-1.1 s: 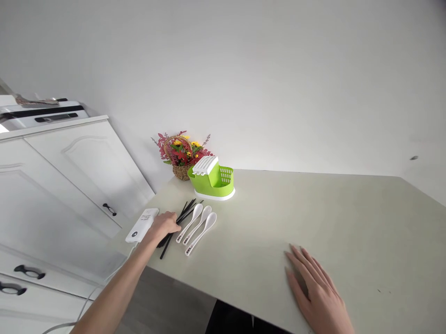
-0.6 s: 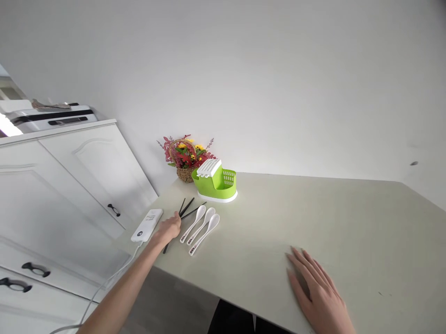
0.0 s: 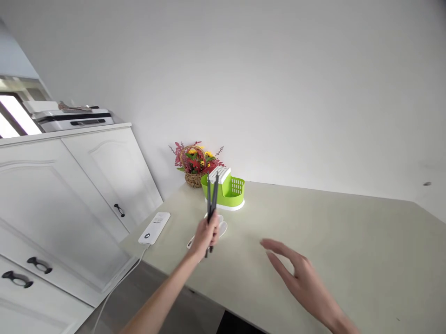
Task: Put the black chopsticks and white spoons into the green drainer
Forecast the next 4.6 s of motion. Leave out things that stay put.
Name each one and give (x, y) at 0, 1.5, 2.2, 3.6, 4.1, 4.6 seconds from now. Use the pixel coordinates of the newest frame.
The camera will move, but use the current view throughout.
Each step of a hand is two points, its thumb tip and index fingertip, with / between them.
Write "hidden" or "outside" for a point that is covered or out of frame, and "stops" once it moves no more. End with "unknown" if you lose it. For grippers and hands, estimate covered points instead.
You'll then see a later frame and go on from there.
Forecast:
left hand: (218, 211)/(215, 226) (272, 257)/(272, 248) (279, 267)/(269, 242) (228, 233)/(230, 239) (276, 244)/(277, 250) (283, 245)/(289, 248)
right hand: (272, 255)/(264, 241) (266, 217)/(266, 230) (272, 229)/(277, 220) (281, 241)/(277, 237) (277, 227)/(284, 241) (293, 233)/(294, 243)

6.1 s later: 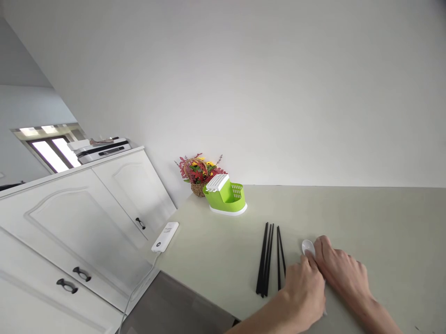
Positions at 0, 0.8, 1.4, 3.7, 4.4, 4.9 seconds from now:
green drainer with white rack: (226, 197) (227, 196) (298, 208) (247, 212) stops
pair of black chopsticks: (263, 258) (263, 258) (263, 258) (241, 234) (233, 247) (241, 247)
left hand: (322, 292)/(319, 265) (219, 175)/(219, 172) (306, 185)/(293, 174) (244, 242)/(248, 243) (243, 256)/(249, 258) (251, 266)/(255, 268)
right hand: (311, 251)/(321, 257) (329, 239)/(328, 243) (343, 240)/(345, 242) (293, 265)/(295, 251) (232, 232)/(246, 243) (239, 231)/(253, 242)

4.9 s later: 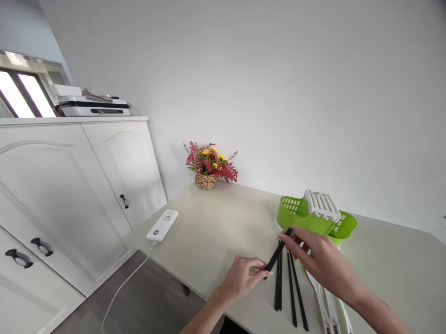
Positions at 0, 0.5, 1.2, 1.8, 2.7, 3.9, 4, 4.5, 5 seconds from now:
pair of black chopsticks: (277, 252) (275, 252) (276, 253) (276, 252) (272, 250) (277, 257) (277, 256) (285, 262) (296, 226)
left hand: (274, 272)/(274, 274) (273, 275)/(273, 275) (273, 277)/(271, 276) (269, 272)/(268, 273) (272, 274)/(264, 273) (274, 277)/(270, 284) (275, 278)/(271, 284) (277, 284)/(272, 287) (269, 276)/(269, 259)
right hand: (283, 235)/(295, 251) (283, 226)/(285, 237) (286, 228)/(289, 240) (290, 229)/(295, 243) (283, 230)/(286, 239) (288, 238)/(290, 248) (290, 239)/(295, 252) (296, 243)/(300, 255) unknown

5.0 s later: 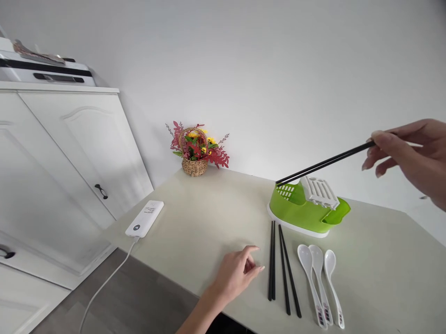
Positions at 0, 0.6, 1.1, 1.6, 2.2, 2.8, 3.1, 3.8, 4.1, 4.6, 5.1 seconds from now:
pair of black chopsticks: (289, 215) (298, 181) (297, 178) stops
pair of black chopsticks: (287, 269) (287, 269) (287, 269) (286, 256) (286, 257) (284, 259) (281, 260) (295, 256) (293, 253) (290, 248) (300, 235)
left hand: (262, 269)/(261, 251) (259, 264)/(264, 264) (261, 260)/(264, 262) (263, 258)/(263, 263) (273, 239)/(270, 236) (309, 164)/(298, 173) (307, 159)/(299, 165) (277, 216)/(265, 223) (298, 228)/(295, 238) (291, 223)/(288, 231) (304, 217)/(296, 223)

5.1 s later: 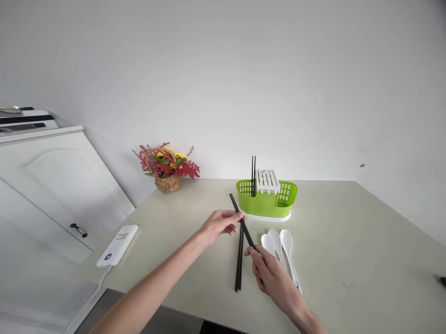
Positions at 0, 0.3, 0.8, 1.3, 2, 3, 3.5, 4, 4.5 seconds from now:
pair of black chopsticks: (246, 231) (240, 193) (243, 173) (248, 176) stops
pair of black chopsticks: (240, 254) (240, 254) (240, 254) (240, 254) (234, 251) (214, 241) (217, 241) (222, 239) (213, 173)
left hand: (246, 214)/(247, 220) (233, 176)/(233, 179) (249, 164)/(244, 167) (251, 172)/(249, 171) (236, 240)/(234, 239) (209, 233)/(214, 230) (208, 232)/(214, 229) (215, 229)/(218, 229) (209, 166)/(208, 165)
right hand: (251, 247)/(244, 256) (281, 250)/(272, 245) (320, 266)/(318, 266) (320, 267)/(318, 269) (321, 269)/(317, 266) (231, 266)/(226, 269) (238, 268)/(234, 275) (242, 265)/(244, 286) (318, 260)/(312, 257)

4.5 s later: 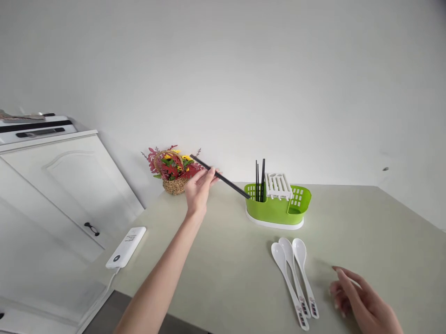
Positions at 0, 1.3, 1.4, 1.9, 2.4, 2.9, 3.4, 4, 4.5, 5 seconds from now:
pair of black chopsticks: (220, 176) (255, 180) stops
white spoon: (305, 276) (305, 276) (305, 276) (305, 270) (312, 223) (261, 178) (260, 191) (258, 199) stops
left hand: (216, 170)/(215, 168) (224, 197)/(226, 205) (225, 206)/(226, 214) (224, 226)/(229, 235) (224, 233)/(229, 244) (224, 237)/(228, 250) stops
right hand: (336, 274)/(328, 270) (322, 275)/(318, 276) (318, 271)/(316, 272) (295, 242)/(300, 247) (318, 200)/(320, 204) (272, 166)/(271, 162) (270, 196)/(259, 195) (269, 204)/(259, 203) (287, 235)/(282, 225) (294, 261)/(301, 266)

